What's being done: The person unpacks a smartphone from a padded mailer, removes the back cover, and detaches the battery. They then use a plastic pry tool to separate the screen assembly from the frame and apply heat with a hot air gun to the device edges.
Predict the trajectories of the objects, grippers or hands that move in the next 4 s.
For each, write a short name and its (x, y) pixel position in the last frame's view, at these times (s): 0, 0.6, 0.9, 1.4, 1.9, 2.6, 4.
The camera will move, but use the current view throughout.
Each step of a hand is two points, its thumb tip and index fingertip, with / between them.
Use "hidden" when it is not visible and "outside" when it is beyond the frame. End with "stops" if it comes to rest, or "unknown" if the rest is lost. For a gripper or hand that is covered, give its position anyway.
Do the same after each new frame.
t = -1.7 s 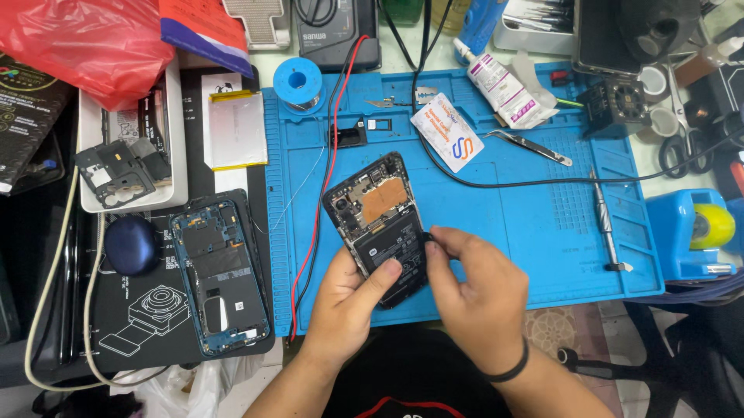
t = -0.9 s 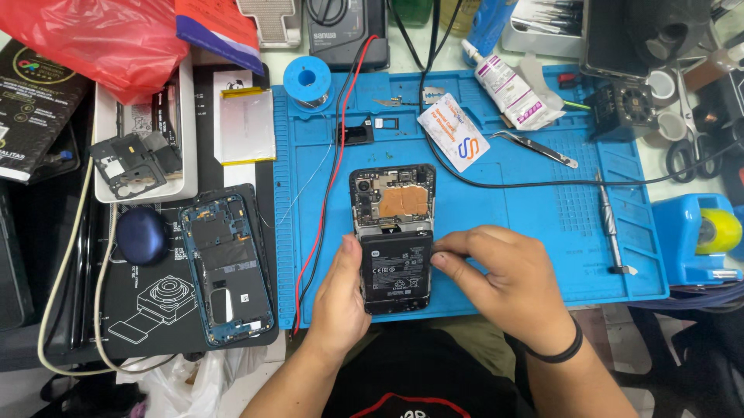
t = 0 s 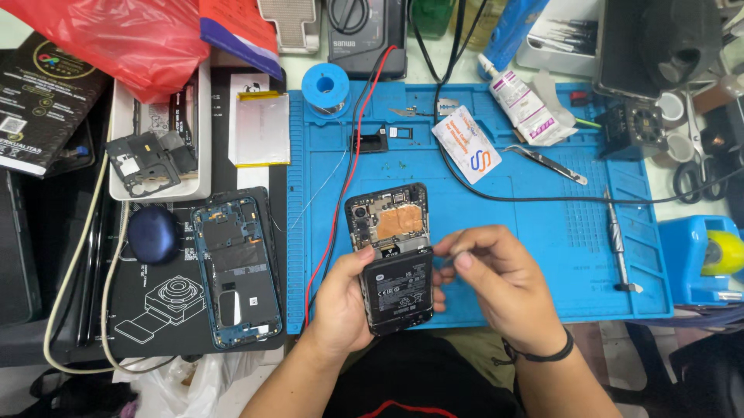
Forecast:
opened smartphone with copper patch: (393, 255) (400, 256) (399, 253) (403, 254) (410, 257) (428, 273) (461, 333)
black phone battery: (399, 289) (399, 295) (402, 291) (403, 295) (407, 299) (438, 319) (454, 378)
metal pry pick: (449, 260) hidden hidden hidden hidden (425, 348) hidden
left hand: (365, 250)/(429, 254) (377, 247)/(421, 244) (374, 244)/(418, 244) (379, 245)/(421, 246) (386, 250)/(426, 250) (420, 311)/(439, 268) (429, 367)/(451, 321)
right hand: (459, 261)/(452, 252) (425, 306)/(425, 293) (430, 303)/(427, 292) (431, 308)/(431, 297) (435, 319)/(434, 306) (449, 356)/(446, 343) (476, 392)/(480, 384)

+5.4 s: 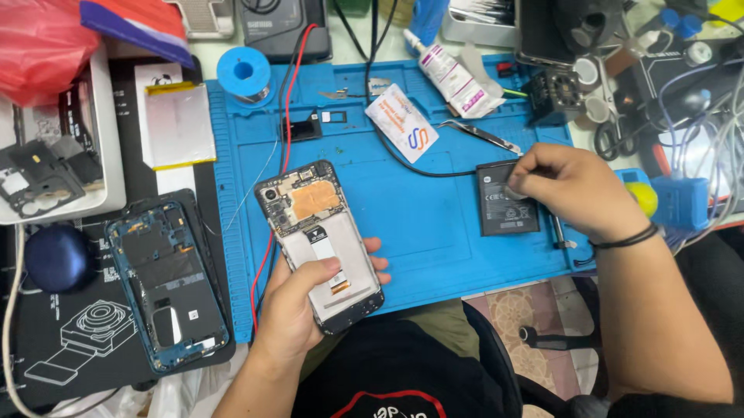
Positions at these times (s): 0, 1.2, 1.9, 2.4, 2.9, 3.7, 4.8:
opened smartphone with copper patch: (320, 246) (339, 251) (339, 247) (332, 242) (339, 241) (314, 238) (373, 258)
silver precision screwdriver: (558, 230) (558, 230) (558, 230) (558, 230) (558, 230) (558, 230) (551, 197)
small black speaker module: (352, 313) (353, 320) (353, 323) (351, 317) (350, 318) (371, 287) (436, 255)
left hand: (331, 263)/(349, 224) (312, 251)/(365, 228) (309, 239)/(339, 215) (298, 233)/(334, 212) (307, 230)/(346, 213) (287, 239)/(330, 205) (411, 277)/(427, 240)
right hand: (518, 186)/(517, 184) (401, 241)/(399, 219) (354, 264)/(349, 252) (362, 293)/(354, 283) (381, 325)/(374, 320) (363, 348)/(369, 239) (554, 226)/(564, 206)

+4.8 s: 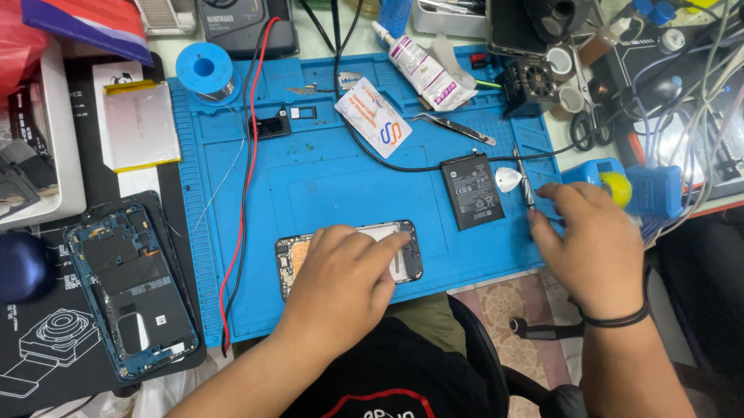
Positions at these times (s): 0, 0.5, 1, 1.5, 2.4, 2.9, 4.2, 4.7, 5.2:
opened smartphone with copper patch: (349, 255) (355, 258) (359, 258) (362, 258) (354, 243) (368, 238) (365, 287) (363, 306) (369, 313)
metal pry pick: (508, 179) (508, 179) (526, 186) (507, 182) stops
silver precision screwdriver: (525, 189) (544, 196) (573, 203) (559, 206) (526, 214) stops
small black speaker module: (413, 251) (412, 251) (413, 250) (412, 251) (411, 216) (395, 197) (380, 228) (379, 257) (383, 270)
left hand: (388, 274)/(403, 236) (386, 297)/(370, 253) (386, 295)/(369, 257) (383, 296)/(368, 260) (393, 265)/(358, 198) (367, 234)/(384, 213) (364, 280)/(382, 260) (379, 308)/(398, 253) (392, 324)/(400, 254)
right hand: (531, 218)/(541, 198) (563, 223)/(567, 211) (605, 223)/(607, 226) (478, 247)/(481, 220) (419, 240)/(421, 196) (413, 221)/(438, 195) (402, 247)/(422, 218) (383, 283)/(401, 246) (381, 293)/(400, 267)

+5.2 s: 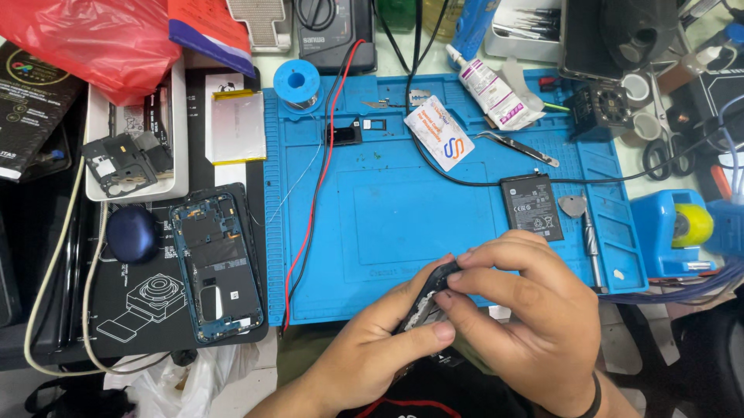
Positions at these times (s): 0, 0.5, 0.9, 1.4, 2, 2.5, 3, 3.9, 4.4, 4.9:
opened smartphone with copper patch: (423, 316) (428, 313) (435, 332) (436, 335) (417, 339) (411, 324) (423, 337) (446, 338) (451, 374) (453, 398)
curved tweezers: (518, 146) (518, 146) (518, 146) (518, 146) (518, 146) (503, 139) (561, 236) (474, 328) (482, 353) (483, 351)
small black speaker module: (439, 276) (447, 280) (454, 289) (451, 296) (440, 271) (426, 258) (433, 279) (451, 337) (460, 353) (472, 367)
left hand: (443, 330)/(455, 265) (452, 336)/(461, 273) (445, 358)/(465, 288) (440, 363)/(455, 291) (419, 323)/(447, 288) (408, 291)/(422, 267) (416, 299)/(431, 280) (443, 363)/(461, 323) (445, 380)/(464, 344) (446, 391)/(461, 364)
right hand: (438, 297)/(461, 274) (441, 300)/(463, 280) (454, 312)/(462, 292) (484, 329)/(460, 296) (471, 288)/(486, 269) (516, 150)/(520, 141) (553, 252)/(558, 218) (506, 357)/(496, 321) (510, 368)/(489, 338) (505, 376)/(491, 340)

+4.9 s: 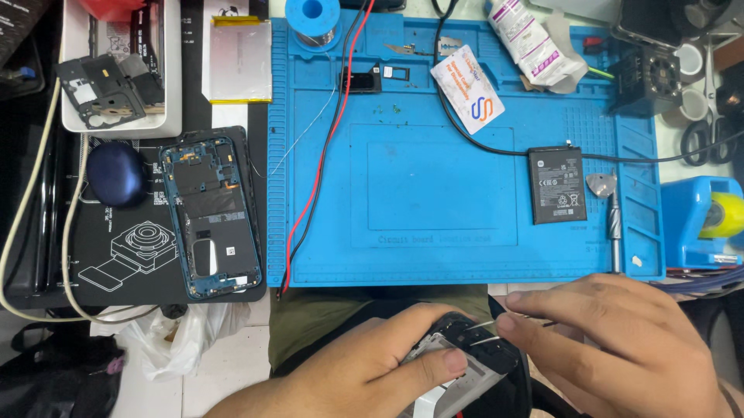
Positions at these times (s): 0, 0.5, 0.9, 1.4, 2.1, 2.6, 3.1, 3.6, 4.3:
opened smartphone with copper patch: (459, 372) (458, 372) (452, 374) (445, 374) (428, 357) (422, 336) (407, 317) (444, 311) (480, 335)
curved tweezers: (500, 329) (495, 326) (482, 317) (477, 324) (504, 273) (576, 215) (688, 165) (644, 172) (660, 196)
small black speaker module: (479, 341) (478, 340) (475, 340) (476, 335) (470, 299) (531, 227) (640, 182) stops
left hand: (455, 365)/(468, 338) (463, 361)/(475, 328) (453, 363)/(466, 345) (452, 355)/(456, 344) (439, 311)/(451, 301) (424, 288)/(441, 284) (399, 276)/(420, 249) (430, 301)/(452, 273) (454, 349)/(479, 314)
right hand: (517, 354)/(508, 318) (519, 358)/(505, 318) (500, 331)/(504, 305) (501, 335)/(497, 307) (473, 294)/(465, 272) (538, 233)/(542, 210) (668, 177)/(680, 160) (651, 175)/(682, 150) (464, 360)/(493, 307)

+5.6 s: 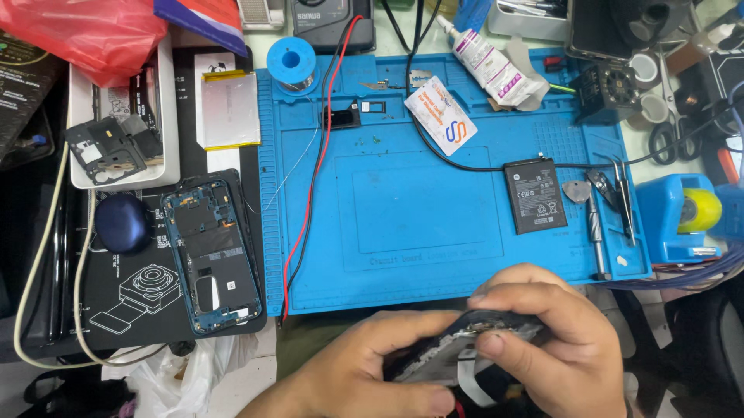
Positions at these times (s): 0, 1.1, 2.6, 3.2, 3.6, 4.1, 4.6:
opened smartphone with copper patch: (453, 351) (448, 322) (436, 344) (436, 352) (434, 348) (438, 345) (410, 323)
left hand: (444, 405)/(482, 330) (432, 363)/(458, 294) (403, 352)/(454, 301) (406, 369)/(450, 323) (409, 359)/(453, 310) (416, 361)/(454, 306) (383, 303)/(429, 260)
right hand: (473, 336)/(477, 301) (459, 313)/(484, 296) (450, 329)/(498, 271) (467, 317)/(464, 298) (469, 313)/(462, 271) (458, 322)/(464, 281) (526, 290)/(535, 249)

